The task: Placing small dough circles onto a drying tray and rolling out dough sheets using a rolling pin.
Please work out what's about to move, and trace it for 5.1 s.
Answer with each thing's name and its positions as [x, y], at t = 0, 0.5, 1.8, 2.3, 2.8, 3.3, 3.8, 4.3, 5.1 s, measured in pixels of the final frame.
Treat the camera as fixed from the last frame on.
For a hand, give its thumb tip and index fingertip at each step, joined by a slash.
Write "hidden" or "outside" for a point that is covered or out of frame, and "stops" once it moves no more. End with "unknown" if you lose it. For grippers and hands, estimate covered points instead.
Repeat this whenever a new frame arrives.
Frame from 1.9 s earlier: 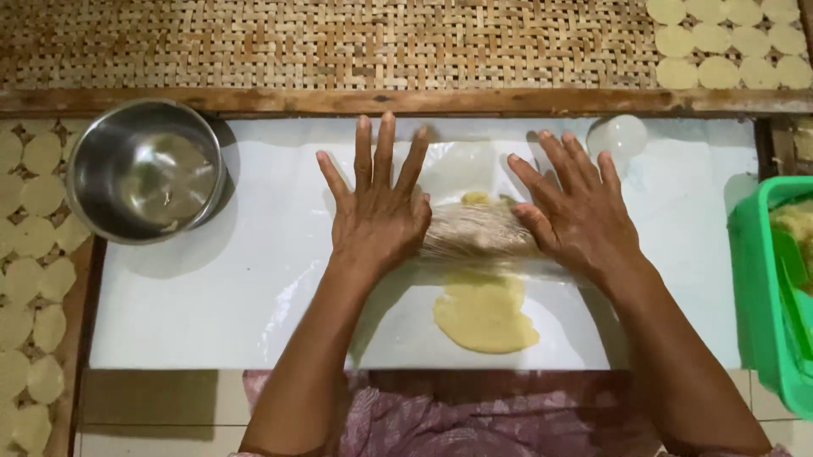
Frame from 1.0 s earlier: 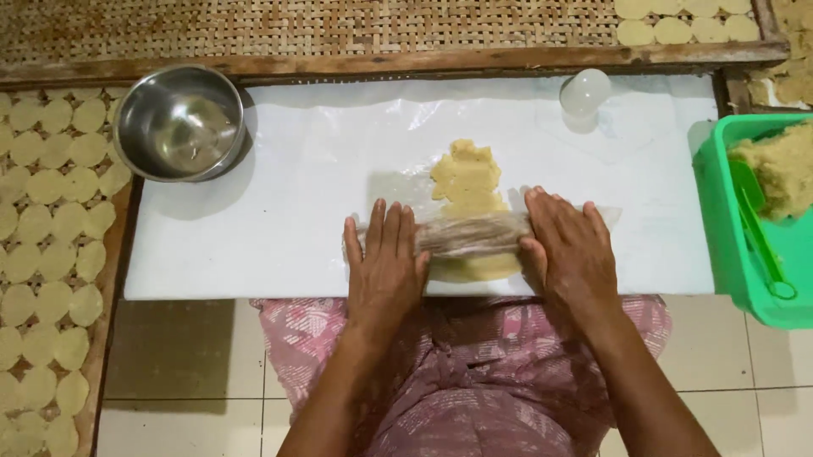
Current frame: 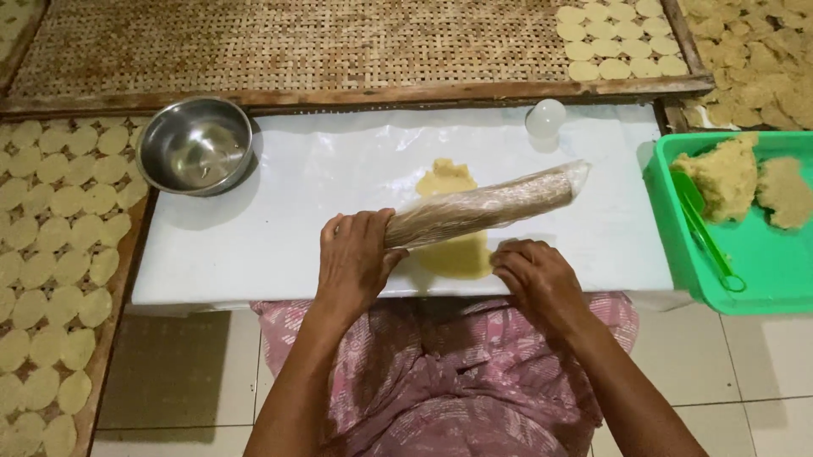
plastic-wrapped wooden rolling pin: [462, 212] [449, 207] [468, 215] [466, 237] [464, 258] [469, 266] [459, 284] [457, 259] [453, 201]
left hand: [400, 257]/[390, 212] [389, 257]/[380, 211] [417, 181]/[414, 145] [417, 228]/[408, 199] [420, 269]/[408, 232] [413, 286]/[417, 240] [402, 287]/[401, 259] [410, 258]/[397, 224] [396, 175]/[389, 141]
right hand: [495, 268]/[495, 266] [483, 244]/[485, 243] [518, 171]/[503, 159] [523, 217]/[513, 198] [527, 247]/[525, 214] [521, 289]/[519, 242] [510, 301]/[508, 257] [513, 225]/[511, 227] [504, 148]/[513, 164]

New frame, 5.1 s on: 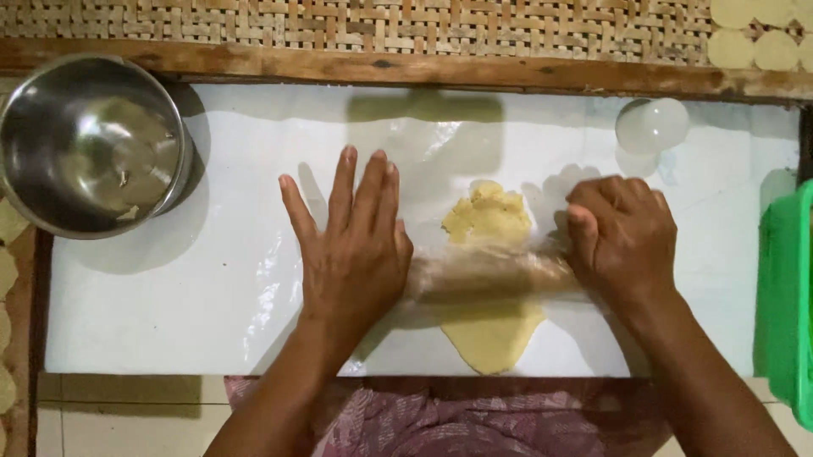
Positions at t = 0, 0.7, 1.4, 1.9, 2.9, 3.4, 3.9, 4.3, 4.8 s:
plastic-wrapped wooden rolling pin: [480, 274] [474, 326] [463, 230] [475, 241] [484, 276] [483, 287] [490, 297] [493, 302] [500, 315]
left hand: [398, 221]/[390, 166] [416, 355]/[410, 305] [420, 214]/[381, 150] [442, 250]/[399, 198] [457, 300]/[422, 246] [461, 311]/[429, 260] [466, 321]/[437, 271] [468, 329]/[442, 277] [465, 342]/[450, 291]
right hand: [572, 203]/[572, 208] [536, 340]/[538, 287] [499, 166]/[496, 135] [533, 176]/[510, 142] [569, 221]/[545, 193] [575, 242]/[550, 199] [583, 258]/[565, 209] [590, 272]/[576, 216] [595, 295]/[591, 244]

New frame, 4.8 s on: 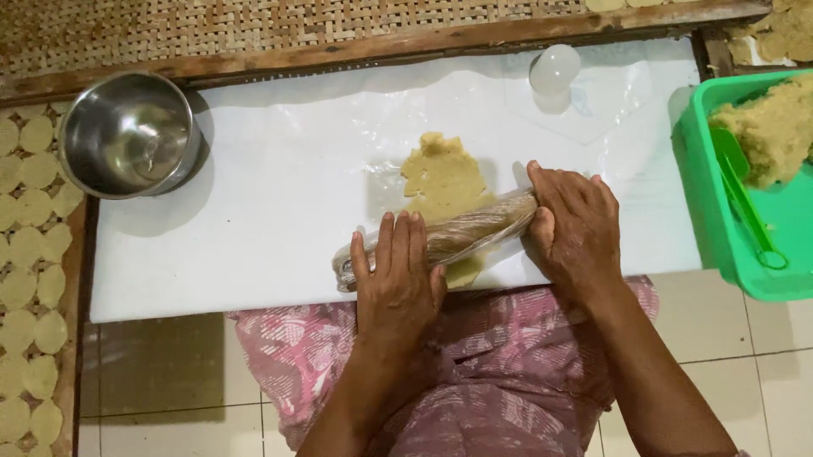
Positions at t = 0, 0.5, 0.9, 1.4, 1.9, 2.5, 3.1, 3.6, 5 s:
plastic-wrapped wooden rolling pin: [461, 234] [469, 245] [472, 260] [468, 212] [414, 192] [412, 203] [447, 263] [451, 228] [459, 233]
left hand: [436, 263]/[415, 215] [435, 277]/[425, 229] [436, 299]/[427, 253] [415, 242]/[417, 181] [371, 234]/[353, 172] [371, 244]/[356, 182] [415, 279]/[410, 235] [400, 199]/[394, 153] [408, 238]/[395, 199]
right hand: [540, 206]/[528, 162] [550, 242]/[542, 196] [549, 282]/[559, 235] [547, 236]/[536, 178] [451, 292]/[462, 272] [458, 256]/[463, 256] [500, 252]/[500, 218] [496, 182]/[485, 152] [540, 259]/[528, 193]

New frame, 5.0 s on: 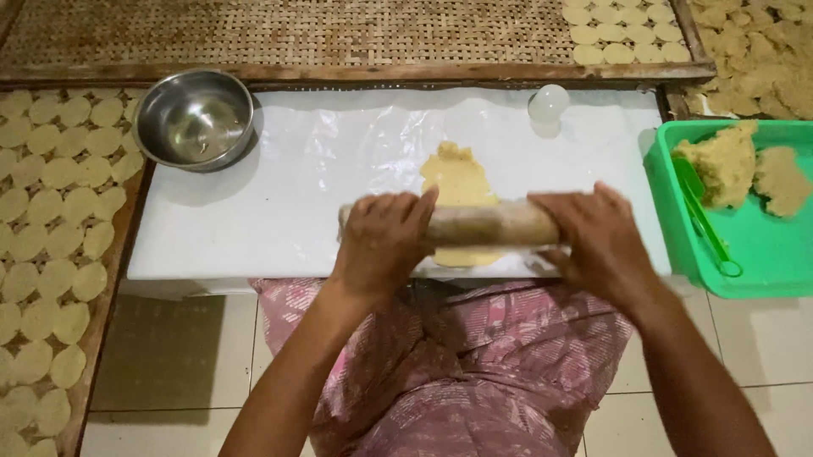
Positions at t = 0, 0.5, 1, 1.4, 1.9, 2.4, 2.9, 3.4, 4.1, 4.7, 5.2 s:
plastic-wrapped wooden rolling pin: [475, 225] [475, 252] [474, 235] [474, 214] [477, 218] [475, 260] [464, 270] [464, 247] [461, 218] [464, 239] [464, 252]
left hand: [432, 227]/[429, 189] [458, 252]/[438, 208] [444, 210]/[438, 164] [433, 189]/[431, 136] [439, 198]/[431, 161] [430, 288]/[433, 232] [442, 291]/[417, 247] [409, 250]/[404, 234] [415, 197]/[408, 156] [422, 231]/[407, 198] [422, 262]/[411, 215]
right hand: [539, 254]/[531, 196] [515, 262]/[526, 242] [534, 203]/[532, 218] [536, 170]/[533, 179] [515, 188]/[510, 175] [519, 273]/[514, 226] [503, 275]/[506, 244] [514, 216]/[511, 230] [493, 176]/[486, 158] [510, 224]/[510, 193] [503, 262]/[517, 214]

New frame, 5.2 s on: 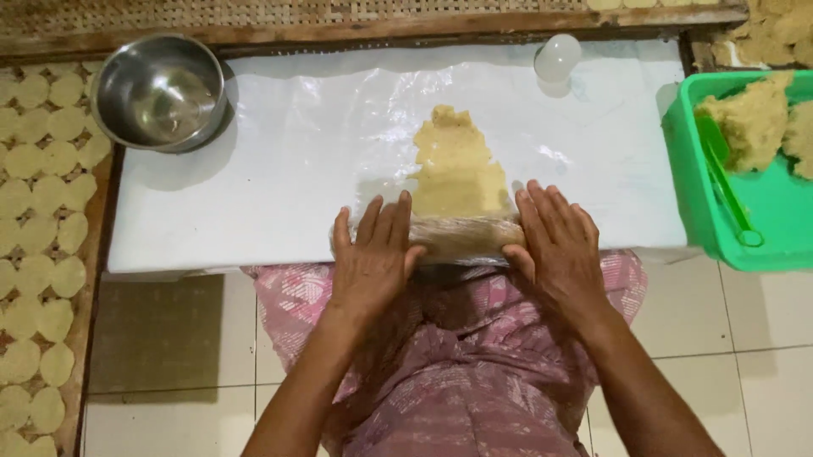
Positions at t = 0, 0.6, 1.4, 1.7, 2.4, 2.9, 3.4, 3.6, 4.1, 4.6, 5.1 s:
plastic-wrapped wooden rolling pin: [462, 235] [459, 207] [449, 158] [450, 138] [457, 157] [461, 174] [468, 196] [469, 211] [463, 209] [452, 245] [438, 189]
left hand: [418, 246]/[404, 196] [403, 223]/[401, 195] [410, 128]/[405, 82] [402, 95]/[404, 44] [420, 135]/[405, 96] [435, 177]/[409, 138] [443, 211]/[422, 164] [440, 232]/[424, 185] [420, 237]/[420, 189] [386, 260]/[395, 219] [395, 181]/[380, 183]
right hand: [504, 245]/[519, 193] [522, 228]/[524, 184] [493, 124]/[491, 112] [497, 96]/[496, 88] [495, 114]/[487, 98] [519, 135]/[508, 121] [536, 180]/[528, 144] [537, 204]/[530, 166] [518, 221]/[511, 170] [502, 253]/[502, 209] [494, 148]/[498, 146]

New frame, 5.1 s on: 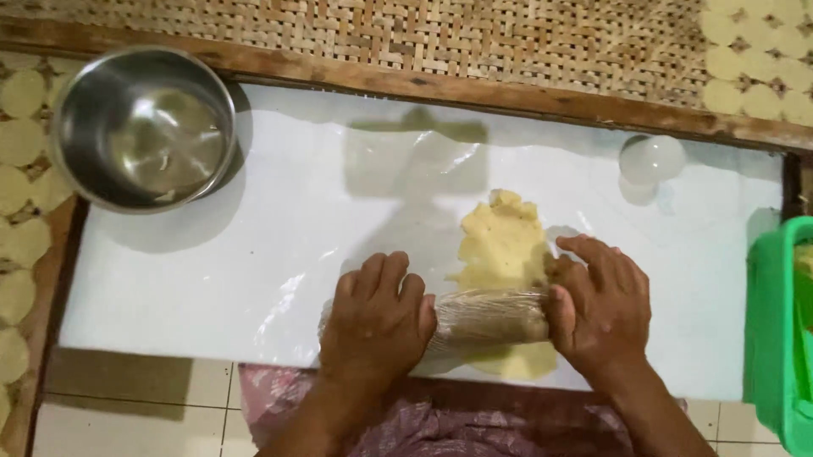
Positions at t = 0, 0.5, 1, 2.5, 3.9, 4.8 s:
plastic-wrapped wooden rolling pin: [478, 317] [485, 290] [485, 336] [513, 213] [486, 275] [468, 291]
left hand: [427, 297]/[408, 295] [426, 223]/[420, 210] [441, 360]/[437, 306] [442, 142]/[472, 70] [439, 257]/[424, 203] [432, 253]/[430, 195]
right hand: [554, 283]/[554, 271] [542, 222]/[561, 219] [535, 359]/[547, 304] [571, 157]/[563, 127] [523, 293]/[536, 241] [525, 288]/[530, 241]

